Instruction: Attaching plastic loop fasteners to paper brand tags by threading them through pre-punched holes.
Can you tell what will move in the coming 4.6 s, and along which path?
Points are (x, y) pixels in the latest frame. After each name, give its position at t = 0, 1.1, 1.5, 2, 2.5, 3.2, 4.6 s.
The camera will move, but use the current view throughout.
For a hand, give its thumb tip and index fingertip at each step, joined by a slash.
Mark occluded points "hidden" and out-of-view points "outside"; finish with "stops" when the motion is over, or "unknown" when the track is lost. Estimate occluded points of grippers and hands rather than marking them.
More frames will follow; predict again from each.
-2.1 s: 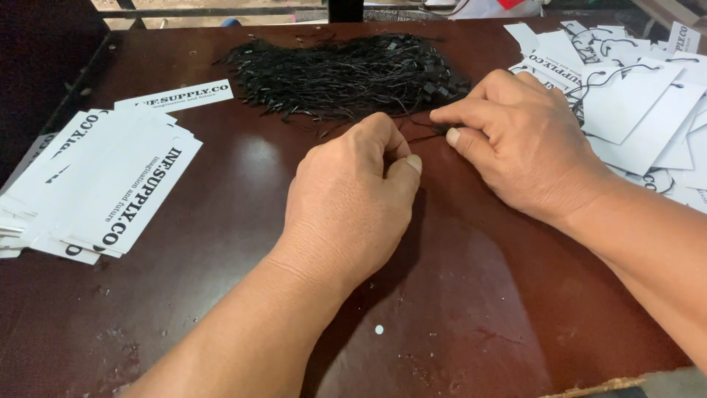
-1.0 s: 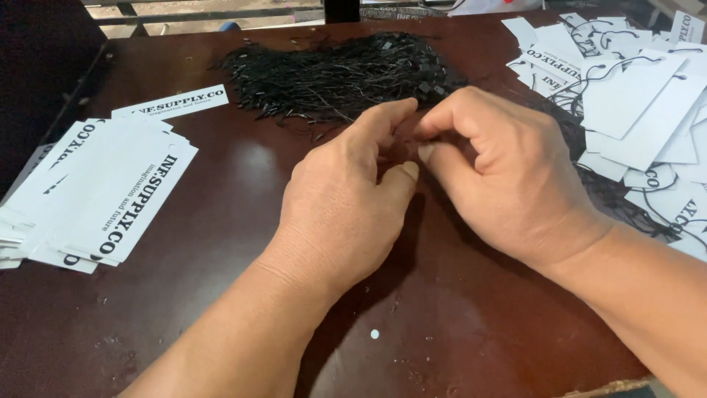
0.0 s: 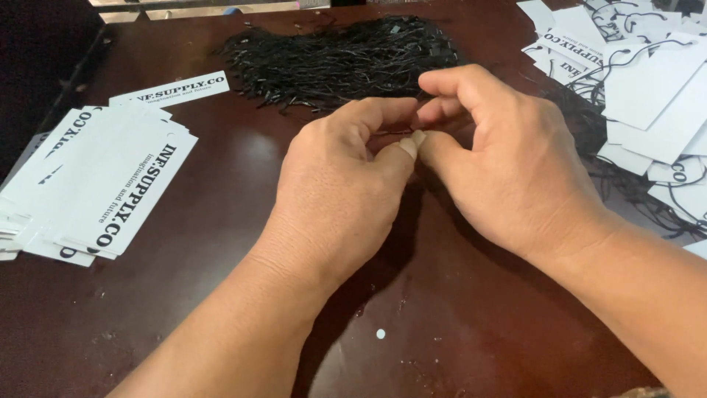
white paper brand tag: (139, 196) (139, 196) (139, 196) (139, 196) (139, 196) (139, 196) (148, 162)
black string loop fastener: (411, 133) (417, 135) (436, 121) (487, 119) (455, 160) (453, 175) (441, 167)
black string loop fastener: hidden (371, 149) (356, 147) (358, 152) stops
left hand: (407, 142)/(431, 117) (332, 92)/(304, 67) (312, 87)/(294, 67) (350, 82)/(347, 101) (454, 132)/(402, 194) (458, 147)/(381, 194) (162, 175)/(94, 163)
right hand: (431, 140)/(421, 85) (474, 156)/(453, 165) (506, 142)/(473, 150) (507, 126)/(487, 139) (443, 176)/(456, 145) (446, 178)/(452, 179) (455, 174)/(456, 189)

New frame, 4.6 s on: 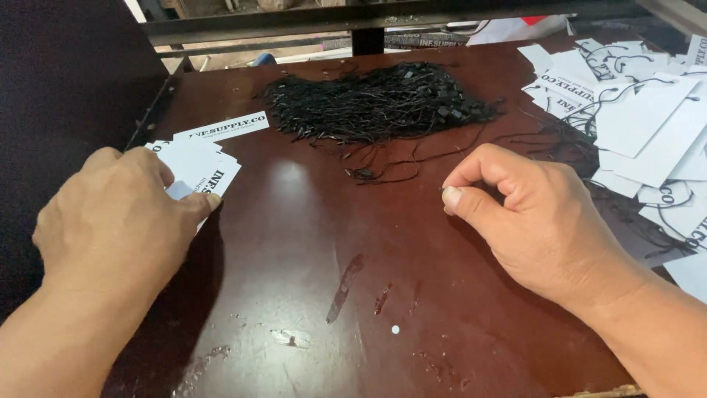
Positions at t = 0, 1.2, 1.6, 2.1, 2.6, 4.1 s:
white paper brand tag: (205, 185) (162, 168) (159, 143) (341, 186) (448, 234) (515, 198)
black string loop fastener: (445, 189) (445, 190) (445, 190) (448, 187) (453, 176) (466, 161)
left hand: (213, 196)/(162, 186) (152, 153)/(149, 168) (135, 125)/(139, 156) (316, 170)/(320, 188) (425, 215)/(451, 184) (460, 158)/(456, 179)
right hand: (457, 195)/(459, 208) (456, 197)/(458, 208) (455, 196)/(457, 208) (457, 191)/(458, 201) (465, 181)/(463, 189) (482, 186)/(474, 189)

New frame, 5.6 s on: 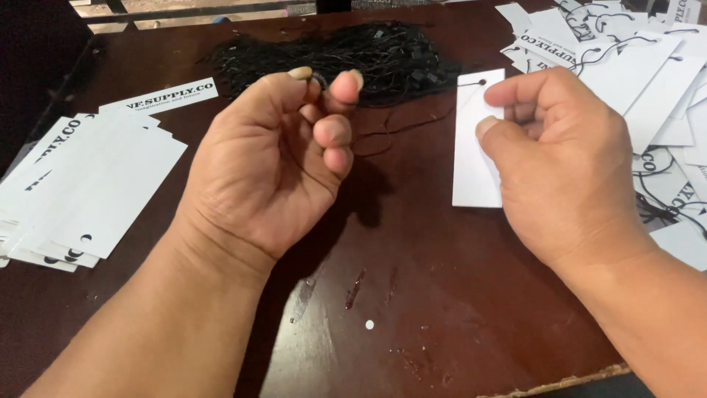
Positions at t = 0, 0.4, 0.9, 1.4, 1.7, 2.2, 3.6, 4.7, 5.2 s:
white paper brand tag: (477, 140) (507, 105) (528, 73) outside (624, 104) stops
black string loop fastener: (455, 85) (503, 61) (544, 19) (687, 13) (629, 74) stops
black string loop fastener: hidden hidden hidden hidden hidden (431, 115) (419, 119) (445, 106) (451, 99)
black string loop fastener: (373, 149) (373, 149) hidden hidden hidden hidden hidden (366, 149) (338, 149)
left hand: (315, 87)/(306, 92) (361, 108)/(339, 128) (406, 144)/(394, 152) (407, 148)/(397, 160) (405, 151)/(396, 163) (398, 148)/(390, 162) (397, 140)/(407, 113) (320, 115)/(331, 119) (285, 105)/(299, 102)
right hand: (491, 128)/(488, 107) (504, 125)/(528, 64) (538, 106)/(545, 60) (695, 83)/outside (673, 92)/(693, 52) (482, 89)/(461, 73) (448, 116)/(454, 106) (505, 110)/(505, 97) (528, 103)/(530, 84)

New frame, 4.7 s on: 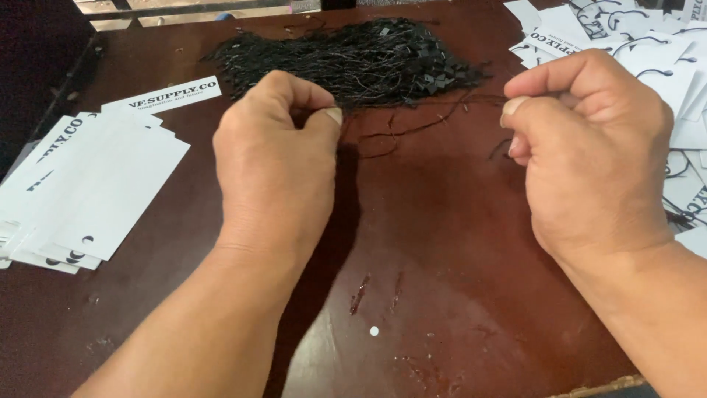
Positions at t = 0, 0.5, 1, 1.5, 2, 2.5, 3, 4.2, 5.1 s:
white paper brand tag: (161, 97) (161, 97) (161, 97) (161, 97) (161, 97) (161, 97) (161, 97) (184, 94) (182, 91)
black string loop fastener: (453, 105) (459, 98) (461, 102) (413, 163) (436, 166) (454, 165) (457, 164) (462, 165) (456, 165)
black string loop fastener: (370, 149) (341, 148) (347, 151) (350, 150) (353, 150) (374, 146) (346, 141) stops
left hand: (323, 113)/(334, 118) (287, 104)/(301, 100) (325, 98)/(324, 102) (414, 145)/(414, 124) (304, 80)/(310, 69) (330, 161)/(345, 175) (243, 112)/(249, 67) (187, 104)/(163, 84) (167, 111)/(173, 89)
right hand: (513, 109)/(514, 95) (538, 102)/(540, 82) (518, 122)/(496, 102) (415, 170)/(424, 157) (484, 116)/(481, 119) (530, 87)/(532, 91) (528, 87)/(530, 91) (515, 93)/(514, 101) (510, 90)/(512, 98)

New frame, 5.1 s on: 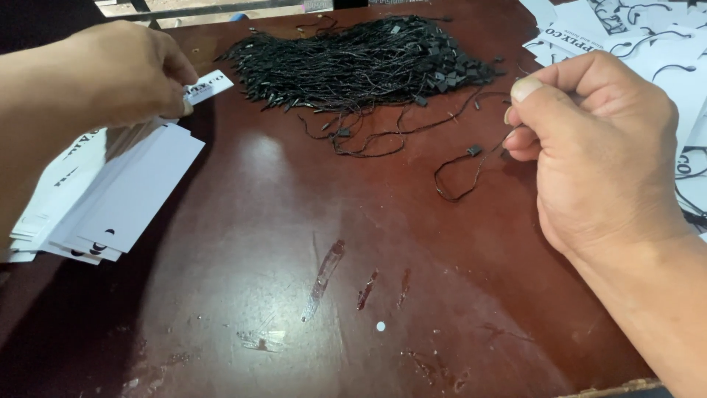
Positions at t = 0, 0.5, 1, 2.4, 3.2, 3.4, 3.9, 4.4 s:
white paper brand tag: (199, 91) (200, 98) (194, 99) (219, 121) (289, 133) (320, 130) (444, 176) (453, 165)
black string loop fastener: (466, 164) (466, 166) (465, 166) (467, 165) (469, 165) (468, 166) (457, 127) (466, 154)
left hand: (184, 110)/(191, 88) (186, 110)/(192, 99) (191, 112)/(188, 98) (204, 124)/(222, 100) (253, 133)/(258, 166) (284, 156)/(318, 128) (447, 194)/(460, 141) (442, 153)/(475, 132)
right hand: (524, 88)/(525, 96) (523, 90)/(526, 96) (522, 100)/(524, 102) (523, 94)/(526, 100) (518, 92)/(522, 103) (507, 102)/(509, 114) (469, 132)/(471, 142) (483, 125)/(478, 142)

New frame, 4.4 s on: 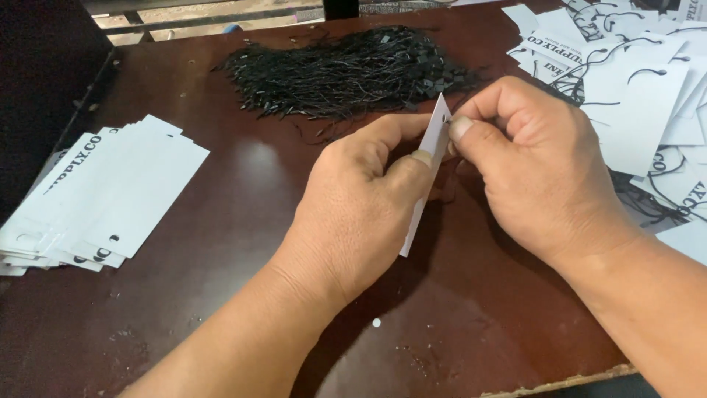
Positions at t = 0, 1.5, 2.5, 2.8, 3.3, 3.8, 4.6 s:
white paper brand tag: (429, 160) (429, 170) (473, 209) (485, 211) (483, 214) (483, 214) (469, 217)
black string loop fastener: (451, 155) (452, 166) (429, 156) hidden hidden hidden hidden
left hand: (425, 153)/(457, 134) (422, 191)/(454, 126) (420, 153)/(416, 166) (416, 145)/(408, 170) (418, 143)/(413, 166) (410, 141)/(407, 170) (403, 145)/(404, 166)
right hand: (465, 127)/(461, 143) (453, 126)/(453, 143) (442, 150)/(429, 173) (434, 161)/(422, 174) (437, 149)/(430, 170) (431, 142)/(430, 172) (437, 171)/(422, 169)

